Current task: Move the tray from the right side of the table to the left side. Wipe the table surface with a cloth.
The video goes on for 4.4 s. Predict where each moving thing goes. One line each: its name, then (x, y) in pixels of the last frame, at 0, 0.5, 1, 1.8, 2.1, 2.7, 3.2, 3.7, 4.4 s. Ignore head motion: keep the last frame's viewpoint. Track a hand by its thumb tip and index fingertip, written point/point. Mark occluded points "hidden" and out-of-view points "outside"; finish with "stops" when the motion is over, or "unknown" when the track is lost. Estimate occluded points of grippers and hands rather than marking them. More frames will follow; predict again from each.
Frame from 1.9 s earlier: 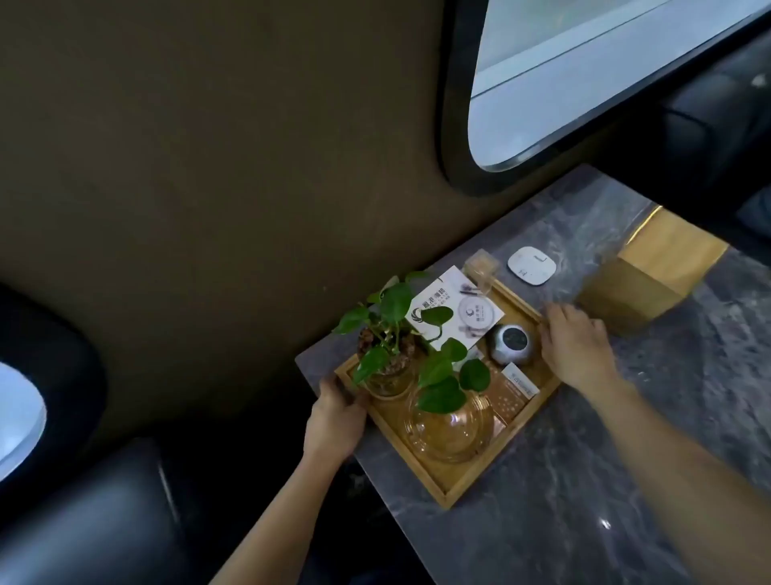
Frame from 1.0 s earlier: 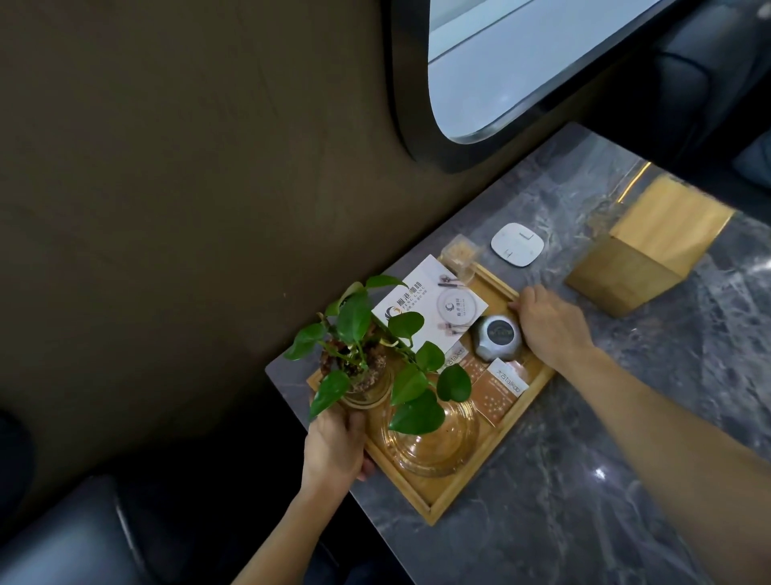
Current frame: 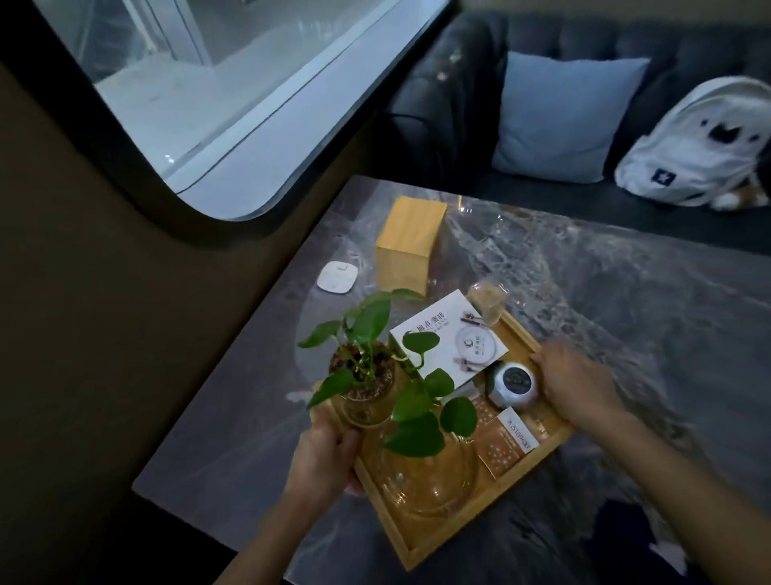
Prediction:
wooden tray with plant and small items: (448, 417) (524, 393) (517, 381) (524, 371) stops
purple cloth: (638, 552) (638, 552) (638, 552) (638, 552) (624, 580) (569, 544) (409, 453) (376, 379) (358, 369)
left hand: (351, 427)/(341, 419) (436, 369)/(428, 360) (436, 355)/(430, 346) (427, 427)/(411, 397) (443, 465)/(416, 419) (392, 471)/(362, 428) (273, 452)/(232, 430) stops
right hand: (531, 351)/(542, 362) (617, 358)/(627, 372) (613, 357)/(626, 370) (651, 464)/(672, 455) (613, 580)/(639, 516) (562, 568)/(570, 516) (395, 476)/(391, 429) (363, 397)/(373, 349) (331, 366)/(343, 355)

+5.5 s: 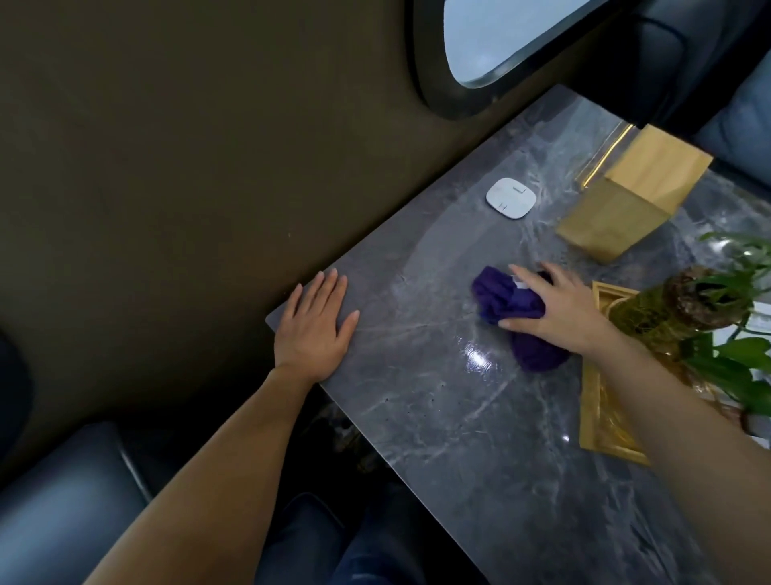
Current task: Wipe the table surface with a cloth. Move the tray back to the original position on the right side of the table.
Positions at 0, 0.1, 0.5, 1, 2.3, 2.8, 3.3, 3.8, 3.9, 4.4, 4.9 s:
wooden tray with plant and small items: (699, 380) (699, 380) (699, 380) (699, 380) (699, 380) (699, 380) (683, 399) (682, 399) (683, 406) (599, 397) (457, 356)
purple cloth: (520, 316) (518, 316) (435, 370) (349, 528) outside outside outside outside outside outside hidden
left hand: (355, 310)/(338, 273) (354, 309)/(338, 273) (354, 311)/(339, 274) (355, 310)/(339, 275) (537, 386)/(517, 340) (550, 362)/(528, 352) (601, 367)/(574, 356) (604, 362)/(580, 347) (600, 365)/(579, 344) (517, 380)/(495, 348) (381, 390)/(359, 373)
right hand: (501, 316)/(512, 263) (494, 321)/(508, 272) (413, 388)/(418, 329) (348, 533)/(323, 481) (724, 583)/(763, 550) outside outside outside outside (745, 403)/(750, 421) (563, 310)/(580, 313)

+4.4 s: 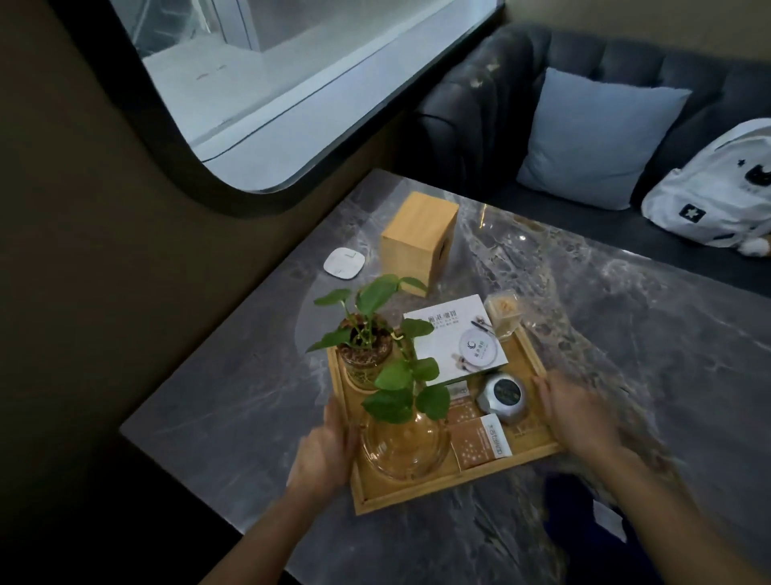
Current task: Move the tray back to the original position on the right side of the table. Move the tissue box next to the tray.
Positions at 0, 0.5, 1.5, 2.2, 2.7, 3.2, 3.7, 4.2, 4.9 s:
wooden tray with plant and small items: (441, 410) (319, 410) (273, 398) (263, 387) (262, 387) (251, 387) stops
wooden tissue box: (418, 241) (418, 241) (418, 241) (418, 241) (418, 241) (418, 241) (418, 241) (419, 234) (381, 233)
left hand: (353, 416)/(337, 394) (228, 464)/(210, 455) (250, 487)/(153, 463) (251, 477)/(150, 452) (250, 476)/(150, 453) (216, 444)/(196, 423) (349, 241)/(344, 239) (410, 219)/(396, 203) (375, 216)/(349, 234)
right hand: (537, 380)/(549, 394) (390, 344)/(405, 343) (333, 370)/(333, 325) (332, 366)/(326, 322) (333, 364)/(331, 320) (338, 331)/(347, 307) (416, 229)/(426, 217) (404, 228)/(443, 227) (357, 260)/(370, 212)

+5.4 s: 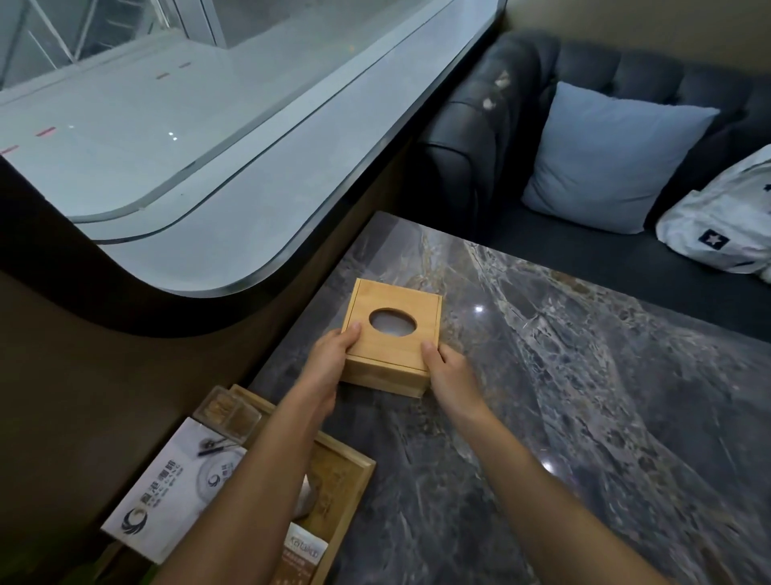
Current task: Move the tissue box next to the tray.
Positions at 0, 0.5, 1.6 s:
wooden tissue box: (390, 335) (378, 342) (296, 355)
left hand: (359, 320)/(363, 329) (337, 321)/(343, 319) (306, 336)/(277, 302)
right hand: (423, 338)/(412, 345) (403, 339)/(432, 310) (322, 357)/(348, 326)

